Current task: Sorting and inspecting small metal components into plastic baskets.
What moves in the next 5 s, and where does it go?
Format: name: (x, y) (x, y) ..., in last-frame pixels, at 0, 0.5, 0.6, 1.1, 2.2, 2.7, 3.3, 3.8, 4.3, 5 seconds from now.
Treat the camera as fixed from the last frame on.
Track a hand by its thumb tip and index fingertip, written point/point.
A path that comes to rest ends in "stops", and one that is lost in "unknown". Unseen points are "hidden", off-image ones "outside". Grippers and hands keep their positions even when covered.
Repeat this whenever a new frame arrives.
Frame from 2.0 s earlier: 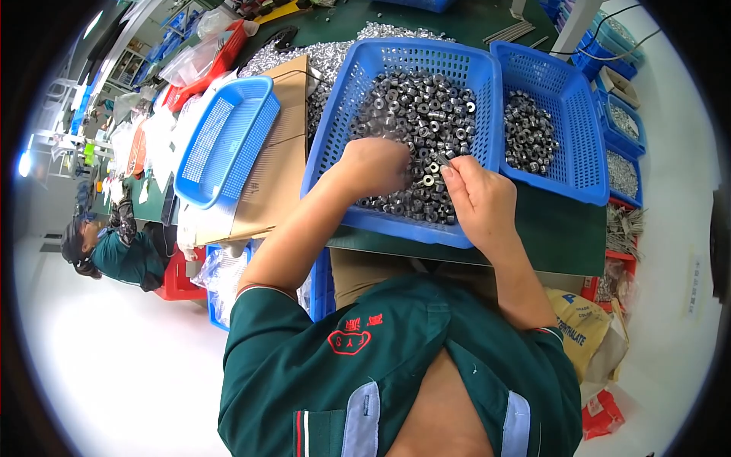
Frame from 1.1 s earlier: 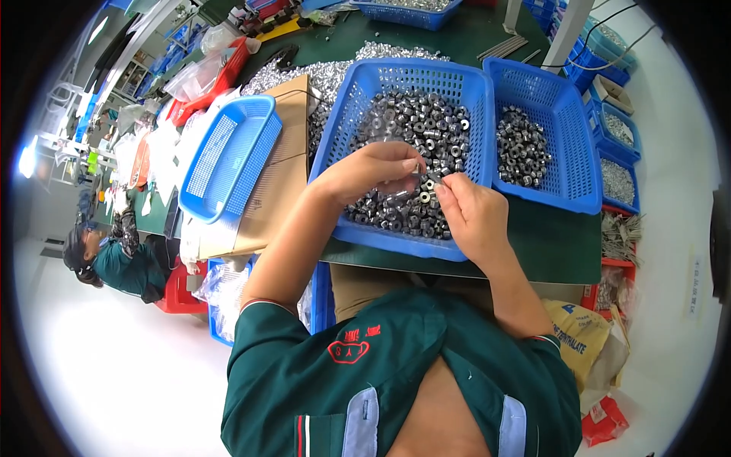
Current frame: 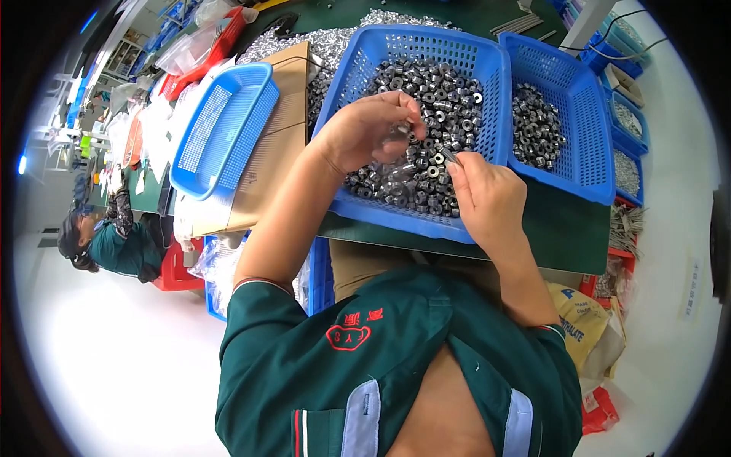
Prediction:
small metal deburring tool: (450, 157) (449, 158) (448, 158) (440, 161) hidden hidden hidden hidden hidden (436, 136)
small round metal nut: hidden hidden hidden (430, 154) (493, 101) hidden hidden hidden hidden hidden
left hand: (409, 109)/(418, 117) (392, 177)/(401, 162) (394, 176)/(401, 161) (430, 164)/(429, 152) (507, 117)/(503, 116) (540, 162)/(543, 155) (483, 82)/(486, 77) (396, 152)/(396, 137) (403, 142)/(401, 133) (425, 131)/(433, 121)
right hand: (450, 165)/(463, 169) (449, 166)/(461, 169) (449, 165)/(461, 169) (443, 172)/(458, 177) (635, 421)/(622, 418) (618, 447)/outside (615, 440)/(624, 450) (618, 343)/(608, 328) (446, 164)/(444, 173) (440, 146)/(445, 155)

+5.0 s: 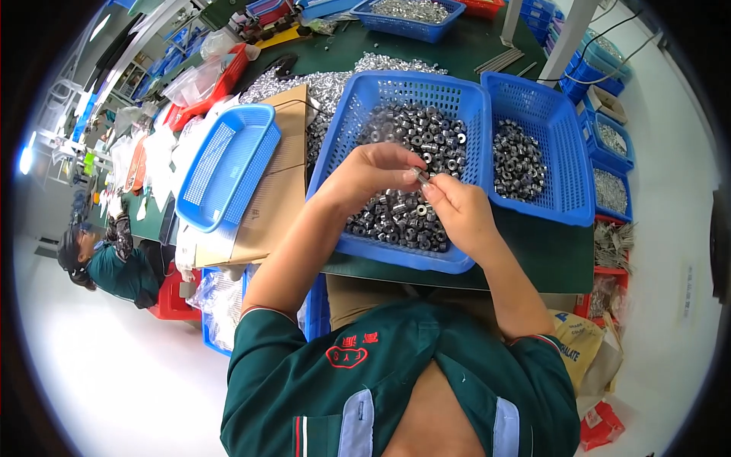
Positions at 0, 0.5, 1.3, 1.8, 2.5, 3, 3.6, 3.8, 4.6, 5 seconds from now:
small metal deburring tool: (423, 177) (418, 185) (421, 193) (420, 188) (421, 187) (425, 179) stops
left hand: (413, 174)/(420, 163) (415, 169)/(407, 180) (392, 195)/(388, 185) (392, 192)/(385, 186) (395, 190)/(391, 183) (417, 163)/(424, 172) (401, 152)/(405, 167) (391, 147)/(394, 150) (404, 162)/(398, 164) (415, 161)/(429, 167)

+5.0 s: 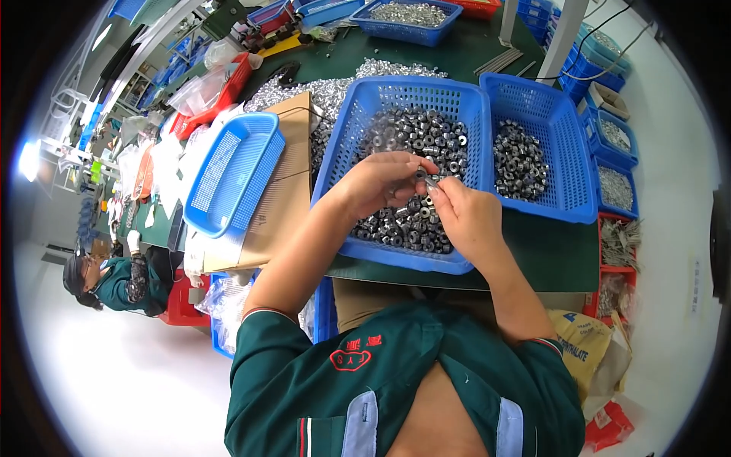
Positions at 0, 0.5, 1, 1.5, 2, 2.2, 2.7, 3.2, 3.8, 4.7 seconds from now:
small round metal nut: hidden hidden hidden hidden (426, 165) (428, 174) (425, 182) hidden hidden hidden
left hand: (415, 164)/(429, 169) (423, 175)/(424, 182) (420, 162)/(424, 171) (400, 184)/(415, 180) (426, 172)/(422, 165) (429, 175)/(422, 171) (427, 176)/(417, 177) (414, 160)/(409, 163) (501, 183)/(506, 184) (413, 210)/(420, 204)
right hand: (432, 190)/(444, 197) (431, 197)/(444, 205) (436, 188)/(446, 197) (438, 188)/(445, 193) (438, 188)/(445, 193) (439, 188)/(444, 193) (433, 197)/(445, 204) (428, 200)/(437, 206) (414, 210)/(408, 198) (441, 188)/(445, 194)

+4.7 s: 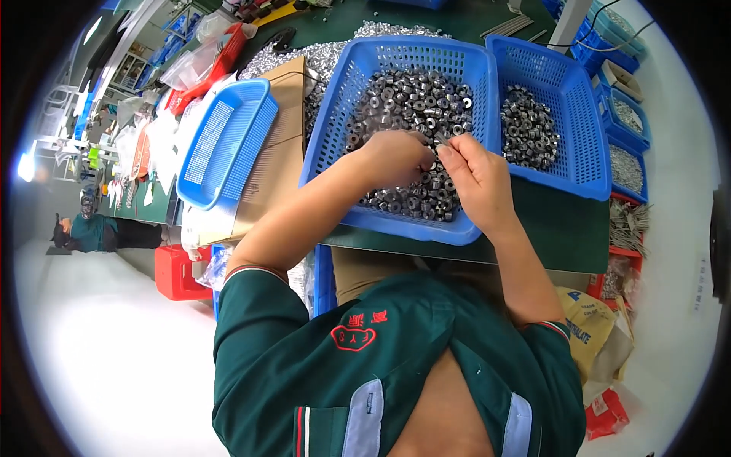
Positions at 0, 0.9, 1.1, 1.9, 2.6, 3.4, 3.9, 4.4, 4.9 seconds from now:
left hand: (414, 174)/(422, 168) (424, 128)/(435, 120) (430, 137)/(437, 133) (402, 173)/(418, 168) (428, 157)/(424, 150) (439, 143)/(432, 148) (419, 137)/(420, 133) (417, 165)/(419, 157) (432, 119)/(435, 132)

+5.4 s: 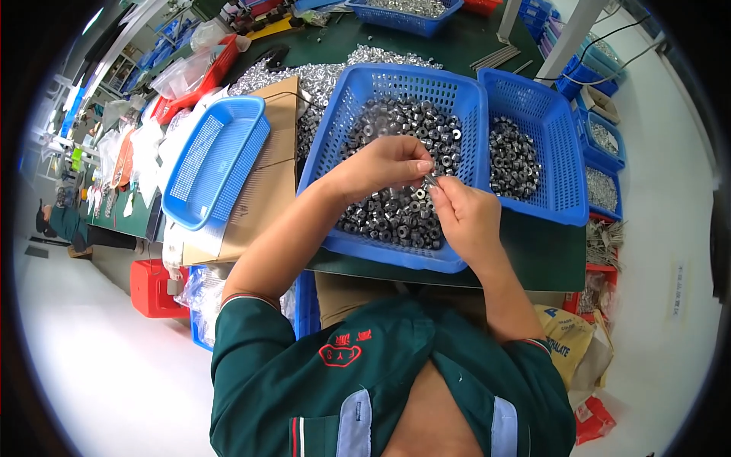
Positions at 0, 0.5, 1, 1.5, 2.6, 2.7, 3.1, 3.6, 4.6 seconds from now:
small metal deburring tool: (433, 181) (426, 182) (431, 180) (431, 182) (413, 190) (411, 192) hidden hidden (422, 188)
left hand: (432, 167)/(430, 171) (427, 159)/(417, 176) (388, 193)/(399, 184) (412, 174)/(414, 171) (418, 171)/(406, 185) (417, 148)/(406, 163) (523, 190)/(529, 182) (533, 176)/(542, 172) (410, 161)/(412, 151)
right hand: (434, 188)/(442, 192) (431, 191)/(441, 196) (431, 190)/(443, 192) (431, 190)/(443, 194) (428, 203)/(431, 203) (425, 208)/(427, 208) (416, 211)/(414, 204) (416, 201)/(418, 192) (425, 195)/(434, 197)

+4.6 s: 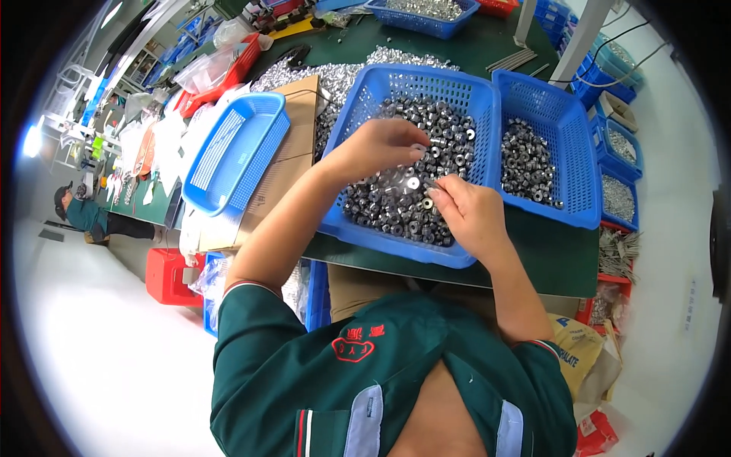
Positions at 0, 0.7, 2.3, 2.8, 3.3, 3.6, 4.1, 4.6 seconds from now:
left hand: (421, 158)/(424, 148) (430, 181)/(432, 180) (421, 170)/(426, 168) (429, 165)/(432, 168) (436, 165)/(432, 173) (418, 141)/(417, 149) (411, 190)/(413, 179) (432, 163)/(423, 161)

